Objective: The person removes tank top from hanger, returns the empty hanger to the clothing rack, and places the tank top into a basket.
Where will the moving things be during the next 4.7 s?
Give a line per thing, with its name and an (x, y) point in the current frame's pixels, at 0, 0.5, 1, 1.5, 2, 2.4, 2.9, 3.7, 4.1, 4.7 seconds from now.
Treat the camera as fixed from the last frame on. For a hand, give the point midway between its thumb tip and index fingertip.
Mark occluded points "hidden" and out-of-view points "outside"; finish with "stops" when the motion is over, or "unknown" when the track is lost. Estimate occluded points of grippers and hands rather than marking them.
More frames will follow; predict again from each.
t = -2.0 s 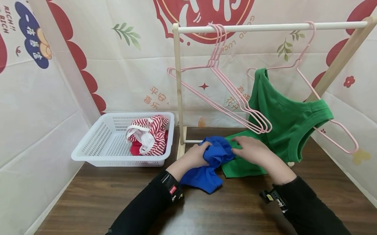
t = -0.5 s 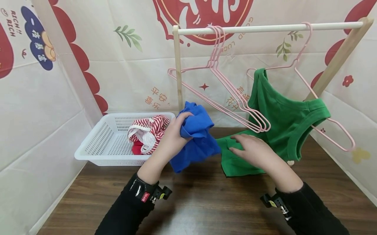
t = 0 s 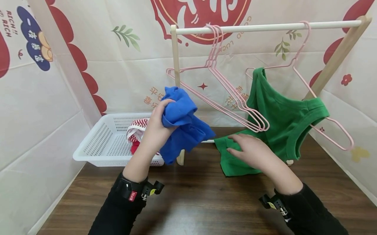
blue garment: (183, 125) (159, 120) (138, 123) (124, 127) (121, 130) (123, 135) (125, 138) stops
left hand: (183, 111) (156, 104) (131, 108) (112, 112) (106, 119) (111, 129) (118, 128) (133, 113) (144, 109) (170, 116)
right hand: (234, 143) (232, 144) (232, 145) (231, 146) (228, 147) (226, 149) (224, 147) (223, 140) (225, 139) (241, 133)

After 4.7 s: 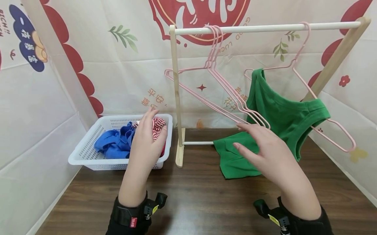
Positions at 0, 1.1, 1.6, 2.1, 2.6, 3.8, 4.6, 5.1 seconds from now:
green tank top: (280, 123) (280, 123) (280, 123) (276, 128) (274, 128) (265, 122) (263, 122) (260, 133)
pink hanger: (293, 67) (293, 67) (293, 67) (293, 67) (292, 67) (279, 61) (274, 64) (266, 73)
left hand: (169, 117) (187, 130) (188, 130) (187, 130) (186, 129) (181, 126) stops
right hand: (241, 135) (300, 111) (326, 107) (333, 113) (329, 118) (316, 111) (319, 110) (314, 114)

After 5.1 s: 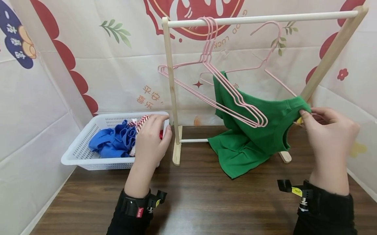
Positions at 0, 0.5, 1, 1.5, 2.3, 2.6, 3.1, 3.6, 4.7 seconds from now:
green tank top: (257, 129) (250, 134) (246, 138) (243, 141) (241, 146) (238, 148) (233, 150) (230, 152) (221, 157)
pink hanger: (263, 68) (257, 81) (252, 91) (244, 101) (234, 108) (230, 110) (223, 113) (218, 119) (206, 124)
left hand: (174, 121) (176, 122) (182, 125) (183, 127) (186, 129) (188, 130) (192, 133) (192, 138) (183, 145)
right hand: (313, 110) (301, 119) (294, 124) (290, 129) (284, 134) (282, 136) (277, 136) (272, 137) (260, 140)

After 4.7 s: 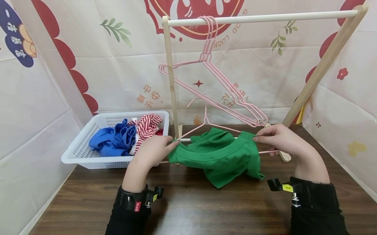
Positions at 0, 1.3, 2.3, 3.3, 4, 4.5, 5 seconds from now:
pink hanger: (206, 123) (203, 120) (206, 117) (217, 120) (229, 125) (237, 130) (242, 131)
left hand: (183, 144) (176, 150) (178, 140) (180, 140) (187, 143) (194, 145) (200, 146)
right hand: (259, 139) (263, 138) (270, 132) (254, 129) (243, 131) (243, 137) (248, 139)

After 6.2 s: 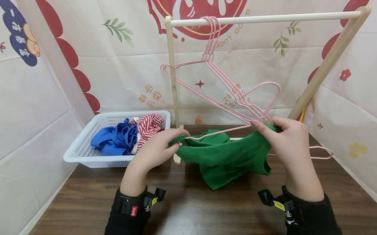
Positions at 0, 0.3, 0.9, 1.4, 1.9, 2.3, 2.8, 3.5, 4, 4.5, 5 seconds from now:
pink hanger: (261, 121) (262, 120) (259, 119) (252, 121) (247, 123) (247, 121) (242, 121) (235, 117) (227, 113) (215, 111) (205, 109)
left hand: (191, 140) (188, 138) (186, 135) (187, 135) (189, 140) (186, 137) (181, 133) (172, 130) (165, 129) (157, 129) (147, 127)
right hand: (265, 128) (266, 126) (263, 125) (257, 127) (251, 128) (249, 126) (244, 127) (252, 130) (255, 134) (256, 136) (258, 136)

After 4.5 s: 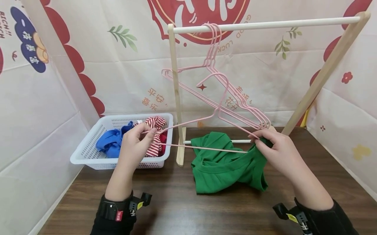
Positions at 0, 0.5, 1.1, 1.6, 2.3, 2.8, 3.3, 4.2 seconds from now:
pink hanger: (216, 115) (206, 113) (197, 111) (202, 114) (214, 117) (218, 113) (241, 96) (307, 67)
left hand: (160, 132) (150, 131) (145, 131) (150, 133) (155, 133) (154, 127) (151, 121) (167, 127)
right hand: (257, 139) (259, 139) (264, 139) (263, 142) (262, 147) (274, 145) (295, 137) (332, 127)

